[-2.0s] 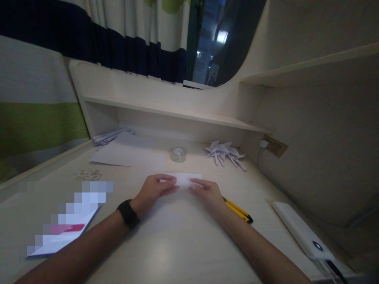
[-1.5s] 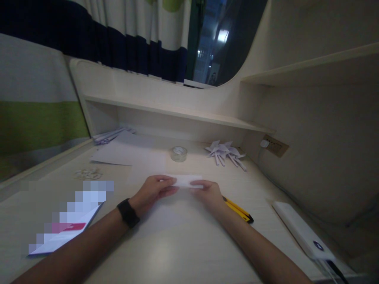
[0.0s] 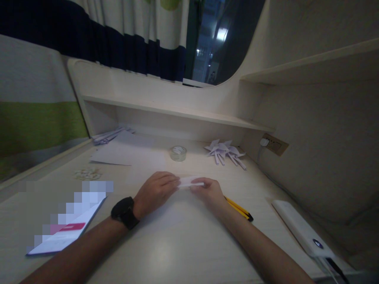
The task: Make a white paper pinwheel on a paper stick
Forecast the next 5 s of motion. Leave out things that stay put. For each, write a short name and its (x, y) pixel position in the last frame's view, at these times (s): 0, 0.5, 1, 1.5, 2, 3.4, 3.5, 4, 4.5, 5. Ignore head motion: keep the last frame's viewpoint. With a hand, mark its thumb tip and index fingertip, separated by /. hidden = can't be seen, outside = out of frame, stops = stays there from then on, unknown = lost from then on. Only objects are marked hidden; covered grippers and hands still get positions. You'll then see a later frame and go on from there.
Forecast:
white paper strip: (185, 183) (186, 184) (186, 185) (180, 196) (177, 205) (187, 192) (187, 191) (185, 191) (184, 192) (182, 198)
left hand: (176, 189)/(182, 185) (180, 192)/(184, 188) (180, 193)/(186, 190) (183, 194)/(182, 193) (185, 208)/(180, 195) (184, 195)/(189, 194) (184, 196)/(189, 194) (181, 195)/(187, 193) (179, 196)/(183, 196) (178, 199)/(175, 201)
right hand: (191, 188)/(191, 183) (190, 189)/(190, 186) (190, 188)/(191, 187) (190, 196)/(193, 194) (189, 202)/(190, 199) (190, 186)/(192, 187) (190, 187)/(192, 187) (188, 194)/(188, 190) (190, 196)/(187, 193) (189, 200)/(189, 203)

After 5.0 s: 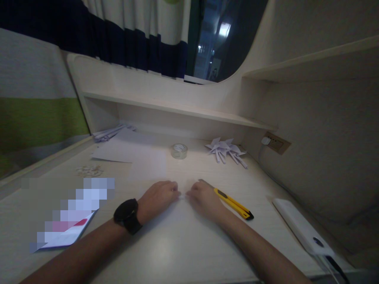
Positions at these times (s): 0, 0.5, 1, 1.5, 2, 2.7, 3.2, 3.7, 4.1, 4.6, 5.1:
white paper strip: (183, 196) (184, 196) (184, 197) (181, 196) (181, 195) (181, 194) (182, 194) (183, 197) (184, 199) (185, 194) (185, 186)
left hand: (179, 196)/(176, 198) (179, 197)/(177, 200) (181, 197)/(176, 200) (173, 197)/(169, 202) (169, 195)/(168, 201) (171, 194)/(169, 198) (171, 193)/(169, 196) (174, 197)/(173, 199) (173, 198)/(173, 201) (180, 196)/(181, 197) (177, 186)/(178, 186)
right hand: (190, 198)/(190, 201) (192, 200)/(189, 201) (192, 197)/(189, 199) (191, 199)/(191, 202) (194, 198)/(193, 201) (195, 197)/(193, 199) (194, 196)/(194, 199) (194, 199)/(193, 200) (195, 202)/(194, 202) (197, 196)/(194, 196) (197, 191)/(198, 188)

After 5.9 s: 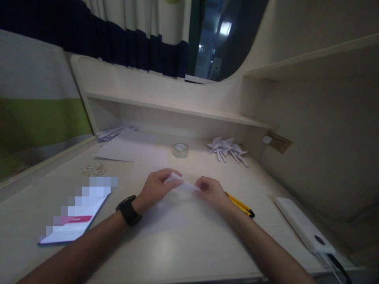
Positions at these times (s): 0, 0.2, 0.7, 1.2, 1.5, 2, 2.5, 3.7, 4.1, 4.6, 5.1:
white paper strip: (185, 183) (184, 185) (181, 187) (184, 190) (183, 192) (185, 192) (188, 188) (190, 190) stops
left hand: (181, 180)/(181, 178) (181, 178)/(181, 179) (179, 175)/(175, 173) (180, 180)/(179, 182) (174, 192)/(175, 196) (177, 194)/(179, 197) (182, 190)/(179, 194) (180, 190)/(182, 194) (185, 188)/(183, 190) (184, 188)/(181, 192) (184, 187)/(184, 190)
right hand: (195, 194)/(196, 190) (192, 197)/(195, 192) (188, 202)/(191, 195) (187, 195)/(189, 196) (193, 195)/(191, 196) (195, 198)/(192, 198) (198, 195)/(194, 196) (201, 194)/(200, 197) (201, 193)/(201, 197) (203, 194)/(203, 197) (204, 194)/(202, 195)

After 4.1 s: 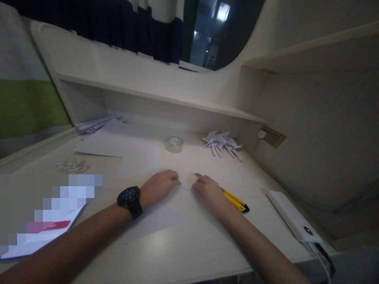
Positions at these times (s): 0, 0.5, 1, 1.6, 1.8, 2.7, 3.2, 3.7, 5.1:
left hand: (179, 184)/(178, 186) (178, 185)/(176, 189) (178, 184)/(178, 186) (180, 179)/(181, 184) (179, 179)/(181, 184) (180, 185)/(181, 184) (181, 188)/(187, 187) (185, 187)/(193, 188) (194, 187)/(191, 193)
right hand: (196, 189)/(196, 193) (198, 190)/(198, 193) (200, 190)/(197, 191) (203, 188)/(199, 191) (203, 188)/(200, 190) (201, 188)/(196, 187) (197, 187)/(193, 184) stops

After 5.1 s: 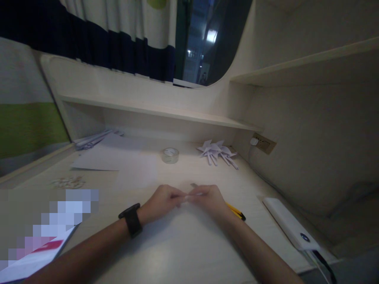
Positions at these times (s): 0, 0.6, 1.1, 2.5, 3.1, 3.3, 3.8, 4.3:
white paper strip: (186, 198) (187, 195) (189, 193) (166, 163) (157, 156) stops
left hand: (188, 198)/(187, 205) (182, 200)/(190, 197) (184, 196)/(192, 193) (164, 168)/(165, 172) (154, 161)/(155, 162) stops
right hand: (188, 198)/(188, 196) (189, 195)/(191, 193) (193, 194)/(194, 188) (183, 165)/(181, 164) (174, 158)/(171, 157) (174, 158)/(171, 157) (177, 161)/(172, 157) (174, 160)/(171, 156)

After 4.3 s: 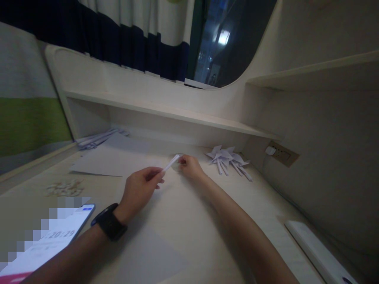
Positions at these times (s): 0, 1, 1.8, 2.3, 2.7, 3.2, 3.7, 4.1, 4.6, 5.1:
white paper strip: (168, 166) (172, 168) (183, 160) (184, 161) (183, 162) (184, 165) (182, 162) (183, 162) (179, 160) (178, 155)
clear tape roll: (178, 164) (182, 168) (187, 168) (185, 166) (185, 170) (185, 171) (184, 171) (184, 171) (184, 168) (184, 166)
yellow utility knife: (267, 248) (267, 248) (229, 182) (198, 166) stops
left hand: (165, 172)/(165, 173) (165, 173)/(166, 177) (181, 165)/(179, 165) (182, 169)/(179, 165) (181, 168)/(178, 165) (181, 169)/(179, 167) (181, 169)/(178, 166) (181, 167)/(179, 165) (179, 167)/(176, 165) (180, 171)/(178, 166)
right hand: (182, 167)/(178, 162) (197, 177)/(193, 170) (218, 184)/(220, 181) (186, 167)/(187, 166) (186, 167)/(187, 165) (185, 167)/(188, 167) stops

